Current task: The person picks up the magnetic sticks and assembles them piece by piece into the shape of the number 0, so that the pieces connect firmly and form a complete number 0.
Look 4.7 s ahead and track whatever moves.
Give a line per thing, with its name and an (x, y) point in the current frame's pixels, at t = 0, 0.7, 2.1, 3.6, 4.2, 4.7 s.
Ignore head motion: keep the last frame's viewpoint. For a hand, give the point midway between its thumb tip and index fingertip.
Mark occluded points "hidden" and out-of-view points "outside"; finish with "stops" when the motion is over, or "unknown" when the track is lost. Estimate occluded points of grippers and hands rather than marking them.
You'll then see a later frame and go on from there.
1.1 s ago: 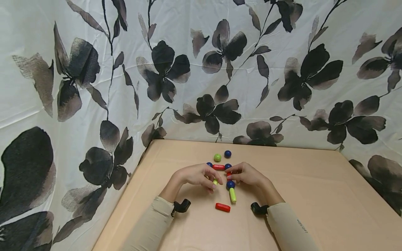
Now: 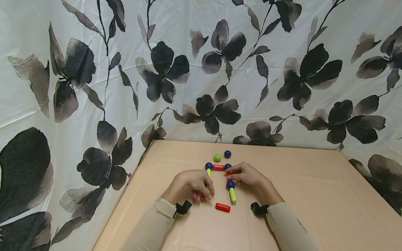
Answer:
blue magnetic ball: (227, 154) (227, 154) (228, 153) (234, 173) (233, 200) (234, 205)
left hand: (211, 199) (211, 163) stops
right hand: (226, 177) (226, 177) (224, 149) (230, 175) (230, 203) (231, 208)

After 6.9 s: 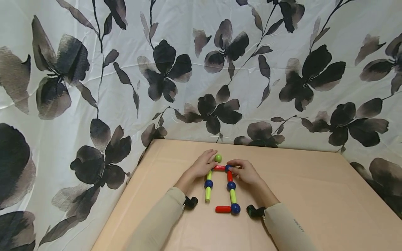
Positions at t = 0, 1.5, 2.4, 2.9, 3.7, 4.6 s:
green magnetic ball: (218, 158) (211, 166) (211, 204) (210, 206) stops
left hand: (216, 157) (215, 167) (212, 209) (210, 210) (217, 209) (224, 203)

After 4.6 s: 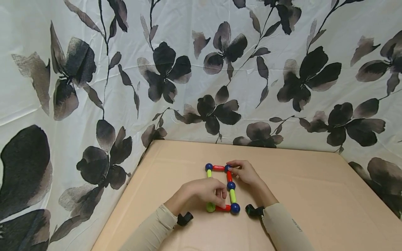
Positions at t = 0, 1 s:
left hand: (223, 202) (213, 168)

